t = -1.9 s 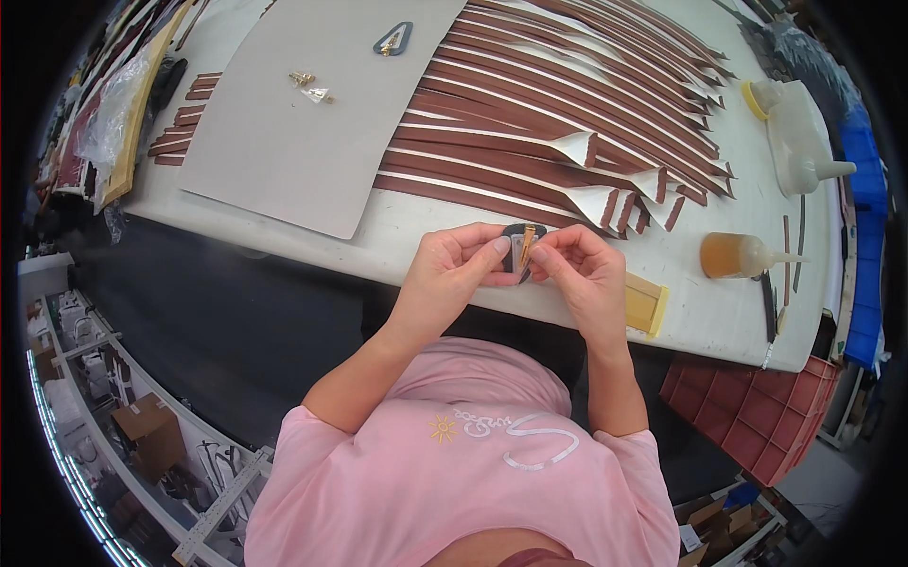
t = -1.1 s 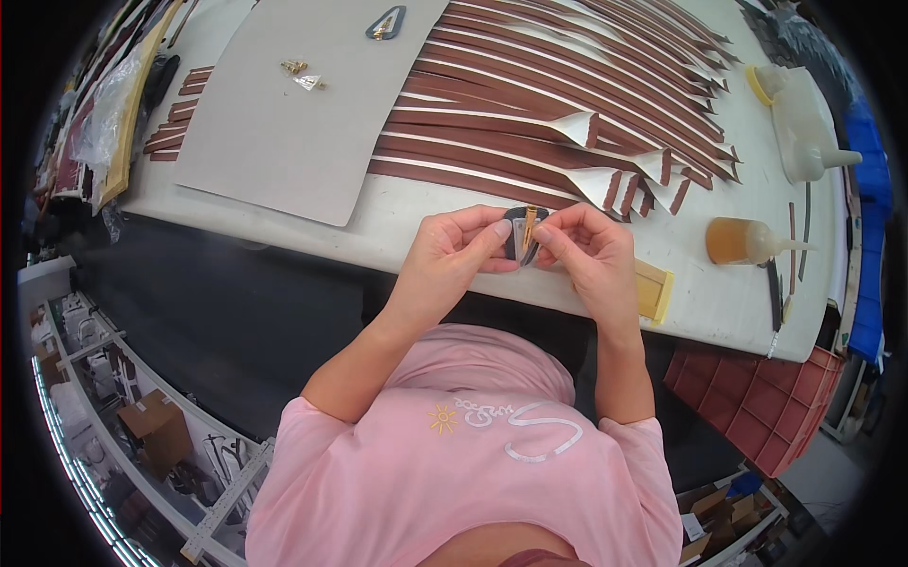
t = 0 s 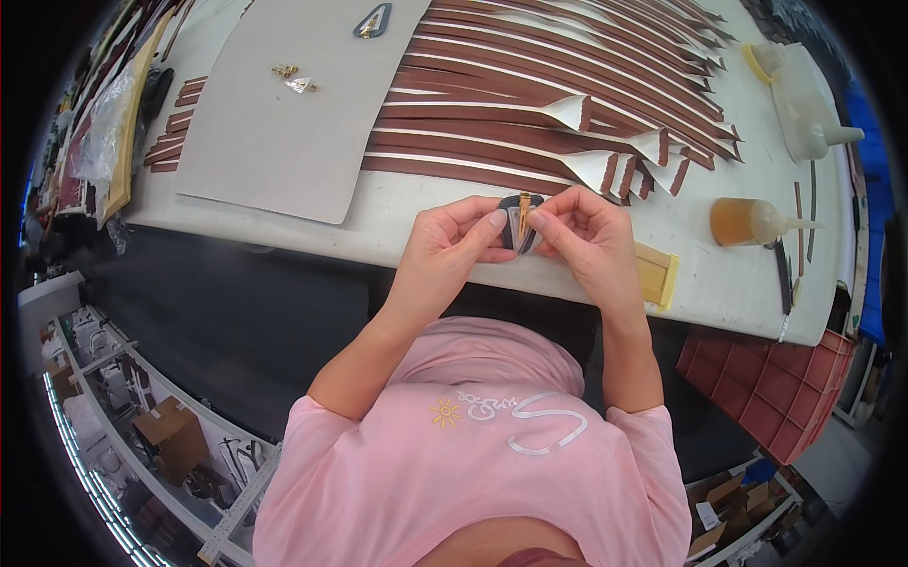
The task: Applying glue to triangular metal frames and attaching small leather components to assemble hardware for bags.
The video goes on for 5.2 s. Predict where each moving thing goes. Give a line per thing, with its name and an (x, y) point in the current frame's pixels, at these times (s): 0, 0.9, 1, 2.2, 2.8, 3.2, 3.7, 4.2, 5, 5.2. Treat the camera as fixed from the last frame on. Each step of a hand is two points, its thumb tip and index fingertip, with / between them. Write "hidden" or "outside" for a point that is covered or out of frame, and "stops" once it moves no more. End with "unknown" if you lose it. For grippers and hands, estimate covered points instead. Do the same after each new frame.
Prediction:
left hand: (503, 214)/(521, 209) (505, 218)/(514, 210) (504, 216)/(513, 209) (506, 217)/(514, 208) (507, 217)/(518, 208) (509, 221)/(519, 210) (507, 222)/(512, 212) (507, 218)/(514, 209) (497, 211)/(492, 215) (494, 210)/(491, 215)
right hand: (535, 217)/(537, 219) (536, 218)/(539, 216) (538, 217)/(540, 214) (532, 214)/(530, 208) (535, 216)/(533, 207) (535, 214)/(535, 207) (532, 214)/(531, 207) (530, 215)/(537, 208) (516, 208)/(519, 205) (515, 211)/(520, 206)

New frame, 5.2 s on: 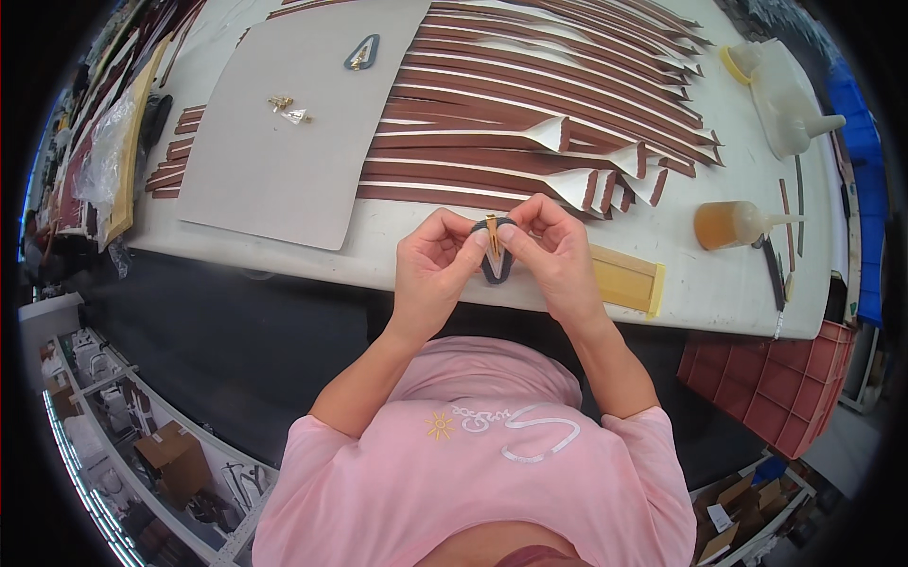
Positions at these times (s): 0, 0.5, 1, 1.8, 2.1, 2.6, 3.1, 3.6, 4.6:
left hand: (483, 233)/(481, 238) (482, 234)/(482, 234) (482, 229)/(480, 225) (496, 248)/(500, 240) (486, 245)/(489, 242) (493, 250)/(495, 246) (485, 244)/(494, 239) (480, 244)/(487, 250) (479, 236)/(491, 242)
right hand: (503, 233)/(507, 228) (504, 228)/(510, 229) (508, 240)/(515, 234) (523, 227)/(520, 221) (521, 219)/(513, 219) (520, 216)/(521, 221) (525, 208)/(518, 213) (522, 202)/(515, 208) (509, 197)/(509, 205)

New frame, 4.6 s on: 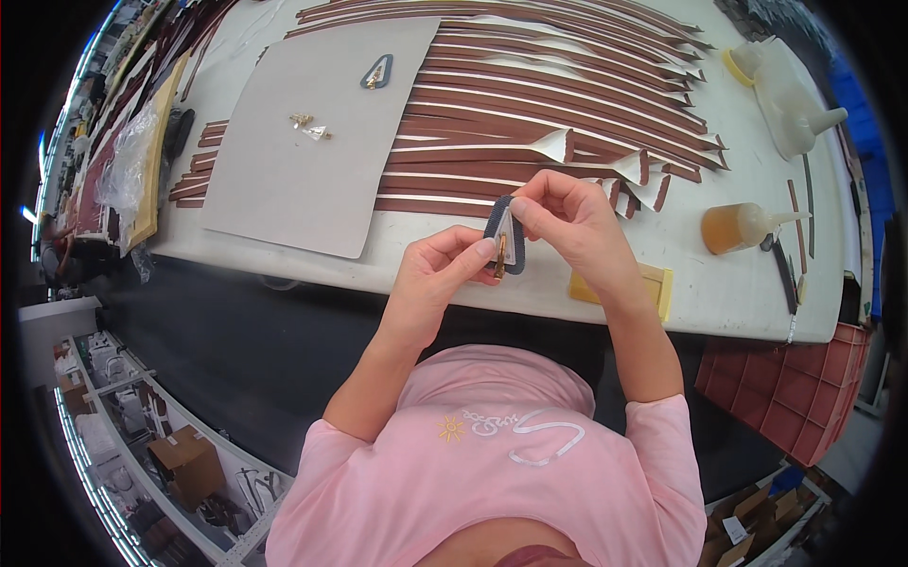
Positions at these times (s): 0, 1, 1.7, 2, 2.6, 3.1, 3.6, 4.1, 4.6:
dark triangular frame with gold clasp: (504, 237) (500, 229) (496, 228) (497, 230) (493, 231) (499, 238) (497, 243) (471, 238) (475, 246)
left hand: (487, 242)/(500, 248) (488, 243)/(492, 241) (486, 243)/(486, 244) (488, 245)/(486, 247) (487, 243)/(484, 246) (492, 237)/(490, 237) (493, 236)/(488, 240) (467, 217)/(469, 220) (464, 220)/(463, 223)
right hand: (514, 204)/(515, 211) (509, 211)/(508, 217) (508, 209)/(505, 217) (508, 211)/(505, 218) (505, 214)/(503, 218) (500, 225)/(505, 223) (492, 218)/(501, 221) (482, 236)/(492, 238) (480, 234)/(485, 237)

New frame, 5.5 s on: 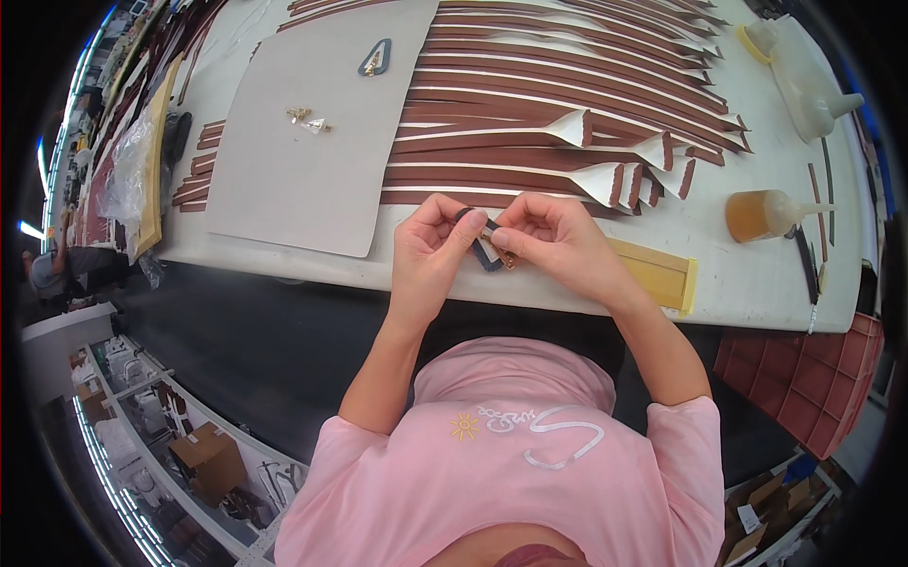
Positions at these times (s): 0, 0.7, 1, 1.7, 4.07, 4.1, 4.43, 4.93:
dark triangular frame with gold clasp: (487, 242) (486, 238) (485, 236) (491, 236) (504, 208) (505, 208) (501, 208) (492, 229)
left hand: (479, 217)/(475, 222) (482, 214)/(476, 222) (483, 212)/(481, 220) (487, 220)/(486, 222) (498, 223)/(498, 213) (499, 225)/(498, 214) (495, 221)/(496, 214) (478, 210)/(484, 201)
right hand: (497, 235)/(501, 239) (501, 232)/(508, 238) (506, 236)/(510, 238) (502, 227)/(512, 236) (518, 205)/(518, 205) (517, 204)/(518, 205) (515, 205)/(513, 203) (506, 226)/(507, 222)

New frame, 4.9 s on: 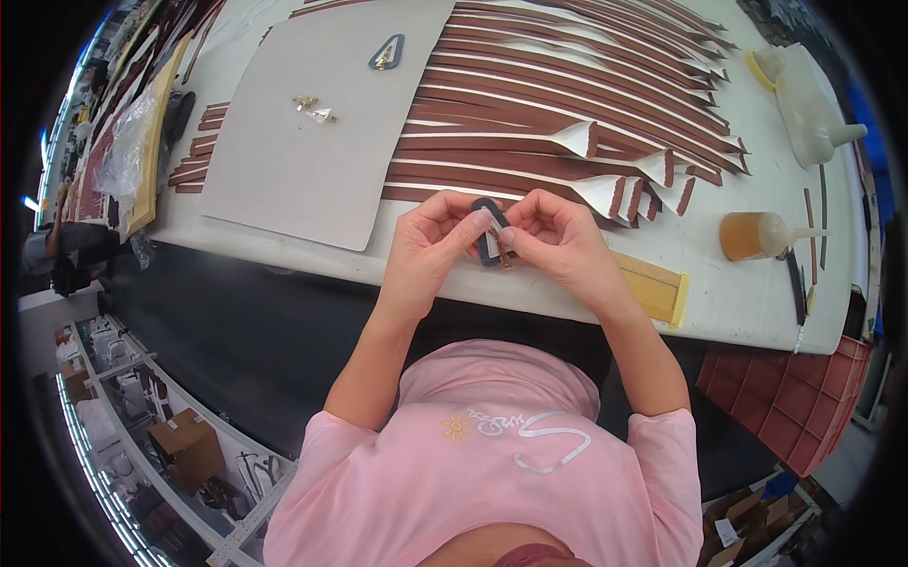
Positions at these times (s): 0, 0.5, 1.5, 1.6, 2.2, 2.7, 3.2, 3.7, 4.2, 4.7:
dark triangular frame with gold clasp: (492, 234) (513, 215) (499, 245) (499, 247) (493, 236) (488, 228) (485, 220) (498, 222) (545, 259) (481, 217)
left hand: (480, 214)/(486, 206) (489, 239)/(484, 233) (488, 235)/(488, 231) (488, 236)/(487, 232) (482, 225)/(481, 224) (477, 226)/(473, 225) (474, 222)/(472, 223) (495, 232)/(489, 225) (532, 257)/(533, 255) (467, 215)/(471, 206)
right hand: (506, 232)/(506, 228) (523, 218)/(527, 214) (510, 230)/(511, 224) (509, 231)/(510, 224) (507, 222)/(513, 221) (503, 230)/(513, 234) (498, 253)/(509, 254) (515, 245)/(524, 245) (564, 270)/(569, 264) (755, 252)/(778, 241)

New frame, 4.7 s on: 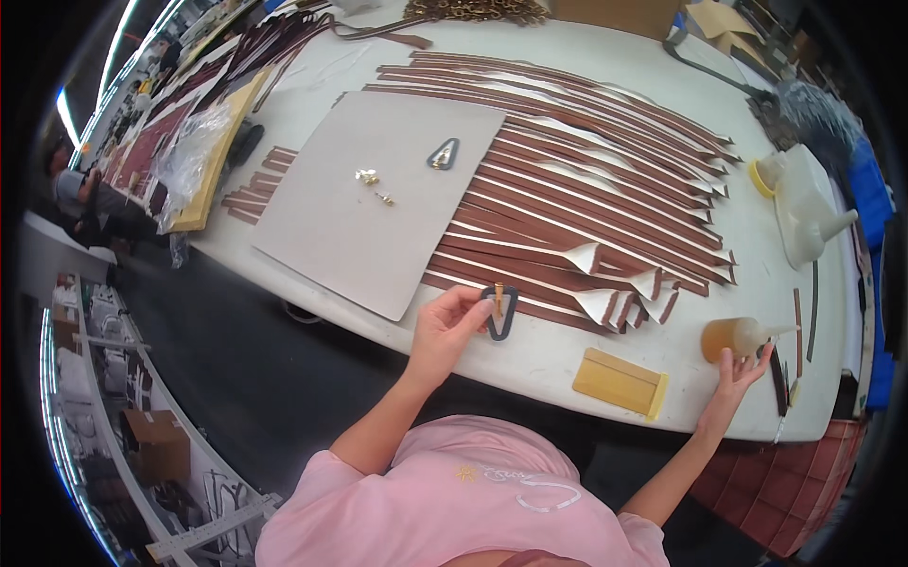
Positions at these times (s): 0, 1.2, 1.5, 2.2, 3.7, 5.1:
dark triangular frame with gold clasp: (499, 309) (527, 352) (528, 360) (526, 365) stops
squeeze bottle of amber glue: (733, 339) (673, 331) (653, 327) (648, 314) (632, 312) (627, 313)
left hand: (489, 306)/(492, 299) (523, 338)/(521, 343) (529, 347)/(524, 351) stops
right hand: (735, 350)/(760, 339) (735, 337)/(732, 262) (710, 314)/(702, 260) (709, 296)/(684, 241) (674, 305)/(674, 245) (673, 309)/(675, 245)

